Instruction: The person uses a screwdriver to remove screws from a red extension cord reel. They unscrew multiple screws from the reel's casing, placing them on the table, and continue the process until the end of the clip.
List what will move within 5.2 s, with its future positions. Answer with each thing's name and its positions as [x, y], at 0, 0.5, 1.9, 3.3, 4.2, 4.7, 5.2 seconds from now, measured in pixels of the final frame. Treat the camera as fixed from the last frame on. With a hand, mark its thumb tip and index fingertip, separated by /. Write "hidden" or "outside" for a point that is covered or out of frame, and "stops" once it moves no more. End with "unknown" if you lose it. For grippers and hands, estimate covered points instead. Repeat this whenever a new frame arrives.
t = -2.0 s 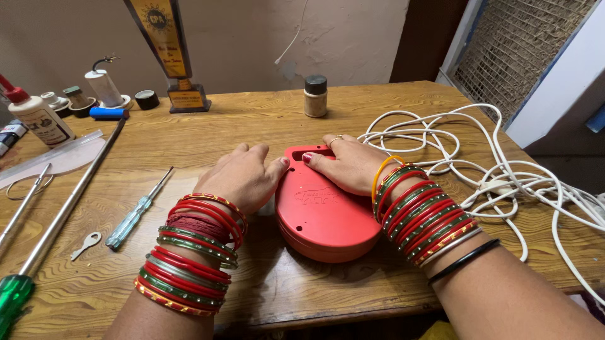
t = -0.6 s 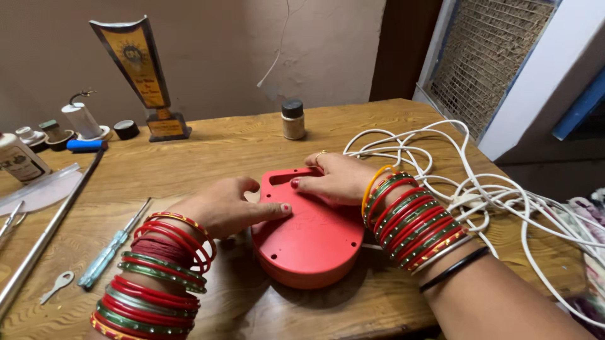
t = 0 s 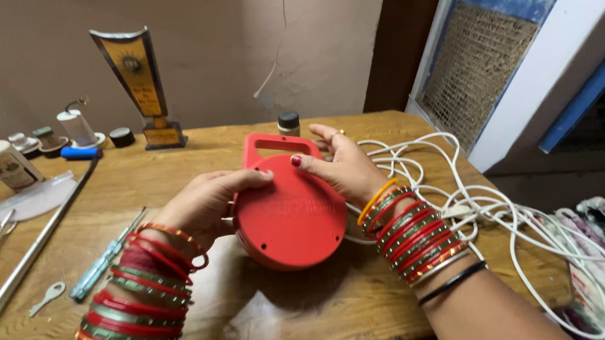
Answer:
red extension cord reel: [288, 206] [193, 133] [281, 138] [258, 188] [245, 155] [292, 148] [279, 174]
left hand: [260, 176]/[267, 183] [143, 125]/[153, 117] [268, 175]/[249, 120] [218, 160]/[218, 143] [209, 135]/[204, 135] [298, 186]/[276, 133] [231, 152]/[228, 153]
right hand: [299, 159]/[309, 128] [295, 156]/[292, 159] [349, 83]/[272, 120] [293, 149]/[286, 136] [304, 138]/[313, 129] [319, 108]/[288, 129] [324, 135]/[299, 147]

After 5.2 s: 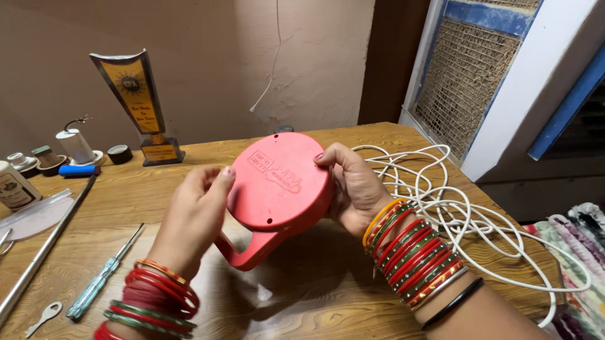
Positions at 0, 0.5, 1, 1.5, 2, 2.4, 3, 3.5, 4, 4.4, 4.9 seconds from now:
red extension cord reel: [278, 192] [266, 227] [268, 235] [266, 235] [262, 234] [263, 234] [261, 240] [274, 240] [275, 244] [286, 237] [292, 237]
small clear blue tester screwdriver: [104, 274] [104, 274] [104, 274] [104, 274] [119, 255] [141, 191] [142, 186] [140, 186] [124, 176] [124, 174] [117, 173]
left hand: [231, 171]/[228, 171] [232, 200]/[235, 206] [238, 208]/[240, 210] [145, 200]/[137, 200] [127, 264]/[116, 259] [156, 193]/[150, 184] [161, 165]/[167, 175] [163, 166]/[166, 172] [186, 171]/[169, 148] [192, 176]/[172, 145] [186, 176]/[163, 145]
right hand: [321, 154]/[296, 164] [298, 194]/[295, 201] [298, 207]/[308, 219] [298, 179]/[304, 175] [277, 200]/[284, 178] [276, 229]/[279, 187] [271, 230]/[280, 178] [277, 249]/[283, 192] [250, 254]/[257, 183] [244, 276]/[251, 202] [257, 288]/[255, 207]

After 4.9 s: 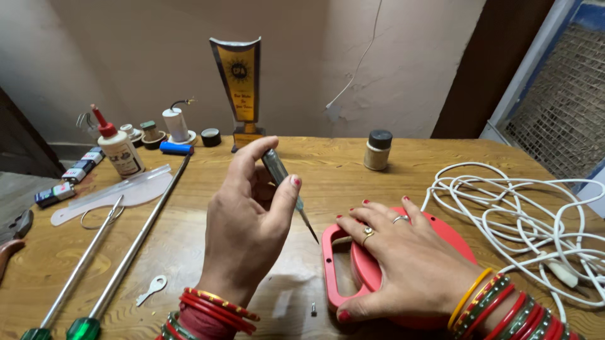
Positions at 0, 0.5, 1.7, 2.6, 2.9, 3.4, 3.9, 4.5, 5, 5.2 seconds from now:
red extension cord reel: [395, 267] [417, 269] [417, 269] [397, 270] [399, 261] [400, 265] stops
small clear blue tester screwdriver: [290, 193] [269, 218] [131, 196] [292, 184] [307, 173] [326, 186] [347, 213] [340, 220] [354, 185] [347, 187]
left hand: [295, 180]/[274, 142] [274, 181]/[254, 151] [157, 163]/[109, 144] [291, 172]/[274, 131] [316, 191]/[300, 142] [333, 200]/[324, 155] [341, 189]/[326, 164] [335, 188]/[335, 166] [352, 192]/[348, 156] [346, 188]/[339, 160]
right hand: [345, 314]/[345, 220] [317, 328]/[318, 316] [244, 246]/[245, 240] [336, 302]/[342, 217] [335, 301]/[340, 216] [333, 304]/[332, 213] [340, 304]/[344, 221] [334, 305]/[338, 217] [331, 306]/[329, 234] [334, 307]/[333, 221]

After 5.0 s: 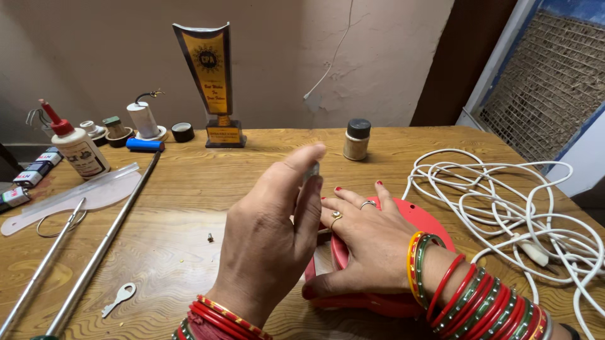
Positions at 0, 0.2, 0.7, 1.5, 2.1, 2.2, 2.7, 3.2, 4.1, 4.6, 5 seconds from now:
small clear blue tester screwdriver: [312, 174] [303, 176] [309, 182] [306, 181] [304, 182] [305, 182] [304, 184] [305, 203] [312, 206] [311, 187] [305, 206]
left hand: [321, 183]/[316, 145] [314, 179]/[306, 150] [324, 179]/[307, 160] [328, 173]/[304, 163] [320, 179]/[303, 163] [321, 177]/[304, 161] [317, 184]/[310, 158] [316, 178]/[311, 148] [325, 180]/[313, 166] [329, 179]/[305, 169] [323, 179]/[291, 178]
right hand: [307, 300]/[304, 227] [310, 300]/[309, 213] [308, 302]/[305, 226] [311, 300]/[303, 226] [310, 299]/[312, 221] [310, 298]/[312, 219] [310, 298]/[304, 217] [309, 299]/[311, 212] [308, 300]/[309, 227] [305, 299]/[302, 223] [306, 301]/[310, 220]

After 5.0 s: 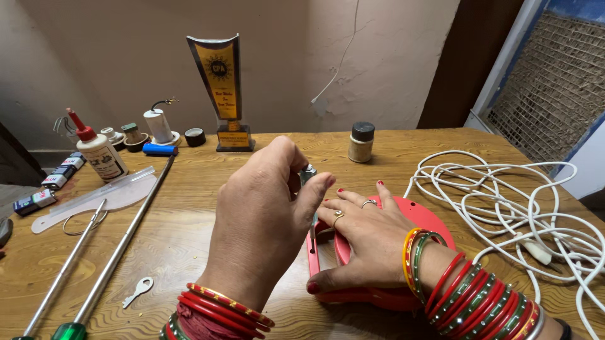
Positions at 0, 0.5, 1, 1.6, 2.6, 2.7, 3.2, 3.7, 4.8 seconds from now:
small clear blue tester screwdriver: [311, 203] [316, 180] [316, 205] [334, 183] [320, 177] [312, 177] [317, 176] [321, 175] [321, 201]
left hand: [327, 177]/[297, 176] [325, 171]/[319, 151] [325, 177]/[318, 165] [351, 182]/[330, 168] [336, 173]/[311, 169] [332, 172]/[305, 168] [340, 172]/[329, 173] [334, 173]/[320, 168] [334, 180]/[312, 173]
right hand: [313, 295]/[316, 218] [308, 292]/[308, 221] [309, 291]/[316, 218] [310, 291]/[314, 242] [306, 295]/[299, 225] [308, 294]/[300, 220] [306, 291]/[301, 232] [307, 291]/[303, 220] [306, 290]/[303, 217]

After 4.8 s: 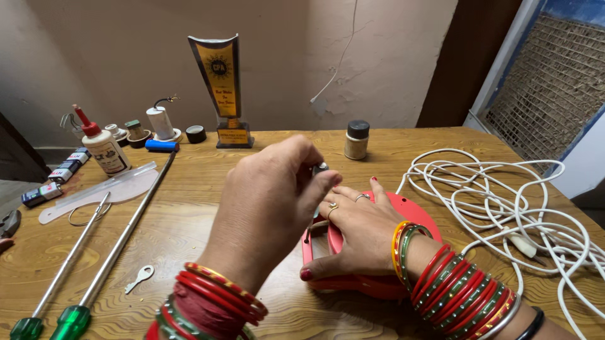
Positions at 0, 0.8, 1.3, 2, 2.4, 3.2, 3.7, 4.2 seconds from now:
red extension cord reel: [373, 246] [373, 245] [372, 245] [373, 247] [371, 246] [367, 246] [369, 239] [367, 235]
small clear blue tester screwdriver: [318, 194] [311, 187] [307, 184] [310, 216] [310, 236] [305, 205] [302, 187] [307, 188]
left hand: [330, 174]/[309, 166] [321, 167]/[312, 156] [330, 170]/[296, 171] [322, 167]/[314, 143] [316, 159]/[312, 141] [315, 154]/[307, 145] [317, 156]/[291, 153] [310, 146]/[303, 132]
right hand: [303, 280]/[302, 211] [302, 281]/[301, 214] [300, 281]/[296, 211] [308, 283]/[305, 209] [306, 282]/[307, 215] [304, 276]/[314, 208] [307, 268]/[314, 215] [306, 261]/[313, 200]

